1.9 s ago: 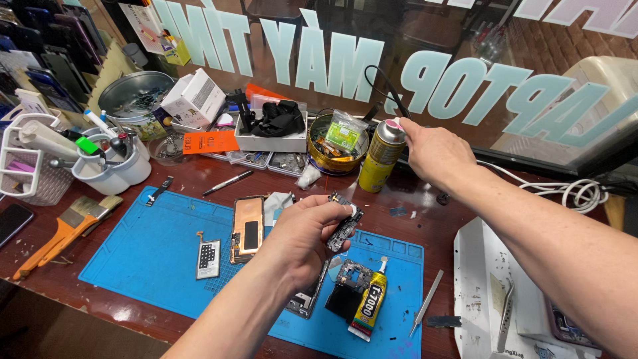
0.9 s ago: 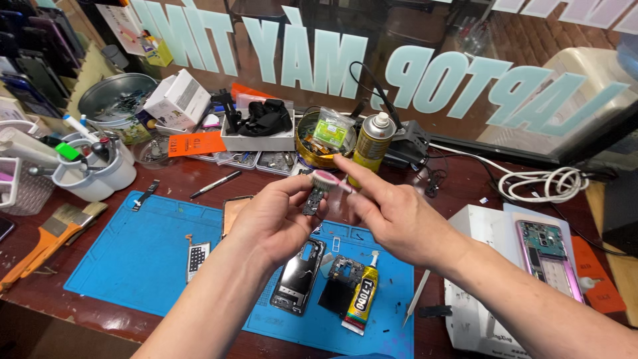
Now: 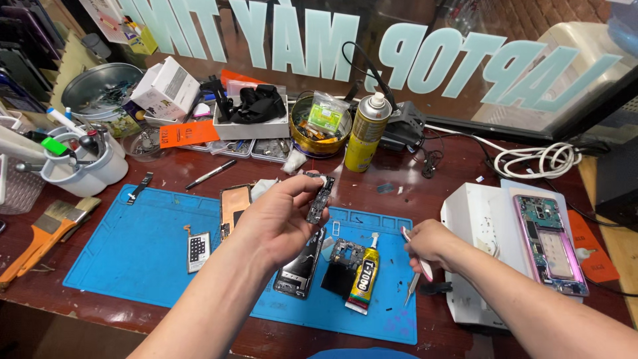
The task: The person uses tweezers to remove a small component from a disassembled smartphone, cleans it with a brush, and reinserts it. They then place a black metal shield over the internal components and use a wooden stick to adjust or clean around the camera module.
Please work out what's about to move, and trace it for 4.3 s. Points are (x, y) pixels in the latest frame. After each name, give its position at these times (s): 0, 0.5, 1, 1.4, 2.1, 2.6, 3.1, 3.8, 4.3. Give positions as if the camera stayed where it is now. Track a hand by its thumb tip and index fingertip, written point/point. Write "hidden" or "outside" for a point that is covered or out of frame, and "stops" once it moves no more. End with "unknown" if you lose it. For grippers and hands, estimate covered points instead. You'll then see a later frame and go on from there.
pink and white toothbrush: (419, 255) (446, 265) (497, 284) stops
small charging port circuit board: (320, 199) (383, 228) (532, 293) (612, 309) (578, 295) (564, 297) (561, 294) stops
left hand: (319, 181)/(315, 180) (374, 231)/(371, 216) (479, 282)/(489, 261) (524, 295)/(521, 283) (531, 278)/(520, 278) (528, 280)/(518, 279) (530, 278)/(520, 278) stops
right hand: (408, 245)/(405, 243) (407, 232)/(388, 244) (570, 311)/(552, 297) outside/(627, 311) (609, 299)/(593, 296) (597, 302)/(581, 300) (592, 300)/(576, 296) stops

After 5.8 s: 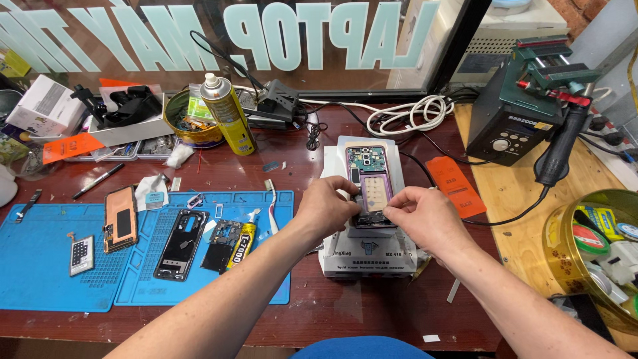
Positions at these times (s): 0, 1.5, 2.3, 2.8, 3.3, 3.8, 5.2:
left hand: (357, 210)/(356, 196) (358, 215)/(355, 205) (359, 197)/(349, 205) (362, 200)/(347, 201) (358, 205)/(350, 194) (353, 205)/(355, 203) (271, 261)/(269, 251)
right hand: (385, 213)/(391, 211) (390, 220)/(392, 211) (389, 220)/(395, 217) (393, 218)/(396, 206) (399, 218)/(392, 215) (400, 211)/(398, 211) (341, 195)/(337, 203)

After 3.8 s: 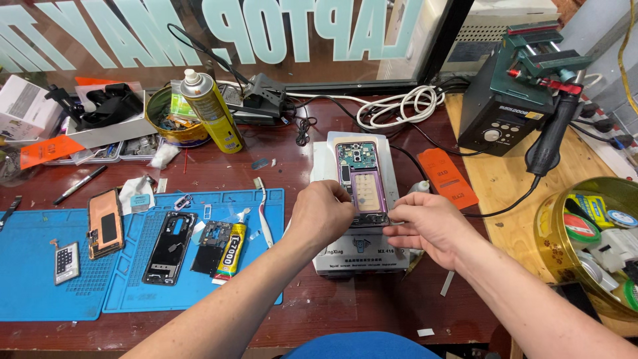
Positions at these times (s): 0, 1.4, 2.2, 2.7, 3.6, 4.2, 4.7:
black flat flex cable strip: (302, 250) (302, 250) (302, 250) (302, 250) (306, 228) (350, 189) (349, 186)
black phone shield plate: (211, 247) (211, 247) (199, 238) (178, 218) (180, 231) stops
left hand: (345, 206)/(346, 204) (263, 264)/(260, 254) (203, 254)/(195, 238) (180, 230)/(179, 216) (304, 232)/(299, 229) (346, 203)/(336, 199) (351, 205)/(337, 198)
right hand: (392, 210)/(391, 210) (331, 198)/(327, 206) (270, 196)/(270, 203) (281, 194)/(276, 194) (413, 173)/(405, 169) (350, 162)/(346, 159) (347, 165)/(342, 159)

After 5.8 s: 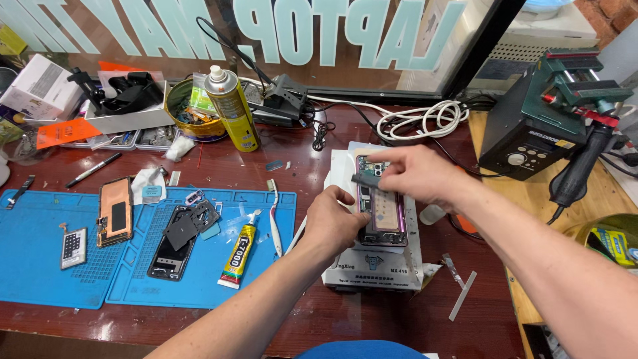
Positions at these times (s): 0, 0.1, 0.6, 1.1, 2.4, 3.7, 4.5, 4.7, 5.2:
black flat flex cable strip: (366, 181) (365, 187) (364, 193) (366, 193) (369, 211) (370, 216) (359, 198) stops
black phone shield plate: (191, 224) (191, 224) (191, 224) (191, 224) (191, 224) (191, 224) (191, 224) (200, 208) (206, 185)
left hand: (369, 217)/(353, 206) (368, 218)/(353, 206) (367, 218)/(351, 205) (367, 218)/(351, 206) (366, 207)/(356, 210) (357, 211)/(355, 218) (224, 231)/(218, 228) (214, 221)/(191, 208) (223, 198)/(202, 181)
right hand: (384, 185)/(371, 164) (383, 191)/(376, 182) (368, 185)/(359, 175) (367, 178)/(359, 168) (366, 187)/(366, 183) (376, 197)/(367, 194) (372, 180)/(371, 173) (344, 183)/(343, 176) (274, 209)/(278, 209)

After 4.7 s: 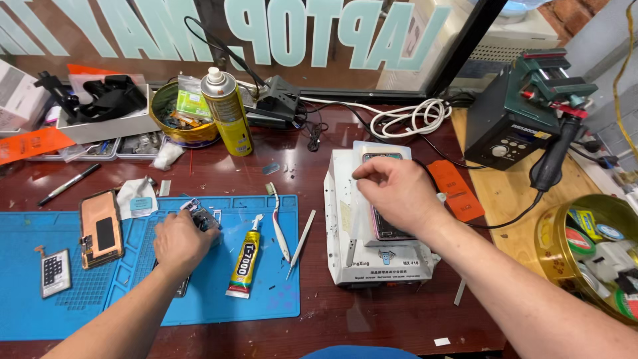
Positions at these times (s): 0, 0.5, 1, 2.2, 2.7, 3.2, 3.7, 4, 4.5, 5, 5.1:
black phone shield plate: (203, 221) (216, 197) (320, 209) (387, 220) (419, 219) (397, 182) (390, 188) stops
left hand: (217, 234)/(191, 222) (231, 209)/(207, 193) (317, 195)/(309, 179) (373, 204)/(375, 203) (411, 222)/(408, 210) (367, 183)/(362, 171) (374, 169)/(358, 153) (368, 168)/(364, 154) (369, 169)/(365, 160) stops
right hand: (362, 185)/(358, 178) (297, 215)/(297, 215) (337, 185)/(331, 188) (409, 182)/(396, 184) (436, 185)/(419, 189) (398, 150)/(397, 151) (387, 163)/(391, 156) (385, 163)/(393, 156) (396, 163)/(396, 159) stops

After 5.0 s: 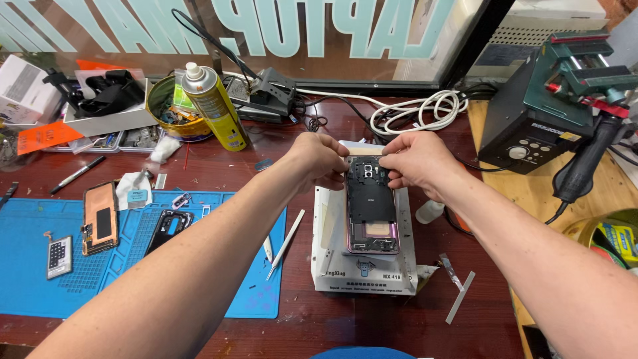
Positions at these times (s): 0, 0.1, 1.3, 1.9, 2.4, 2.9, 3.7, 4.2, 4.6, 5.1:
left hand: (347, 166)/(346, 158) (347, 167)/(346, 157) (352, 168)/(347, 152) (349, 166)/(353, 159) (351, 173)/(355, 158) (349, 171)/(356, 161) (307, 174)/(302, 167) (256, 217)/(258, 204) (198, 227)/(198, 212) (257, 257)/(260, 257)
right hand: (383, 161)/(384, 158) (380, 161)/(381, 157) (372, 162)/(384, 156) (390, 155)/(385, 151) (390, 176)/(389, 156) (391, 175)/(390, 162) (379, 158)/(379, 143) (284, 207)/(284, 197) (292, 209)/(285, 184) (267, 299)/(268, 286)

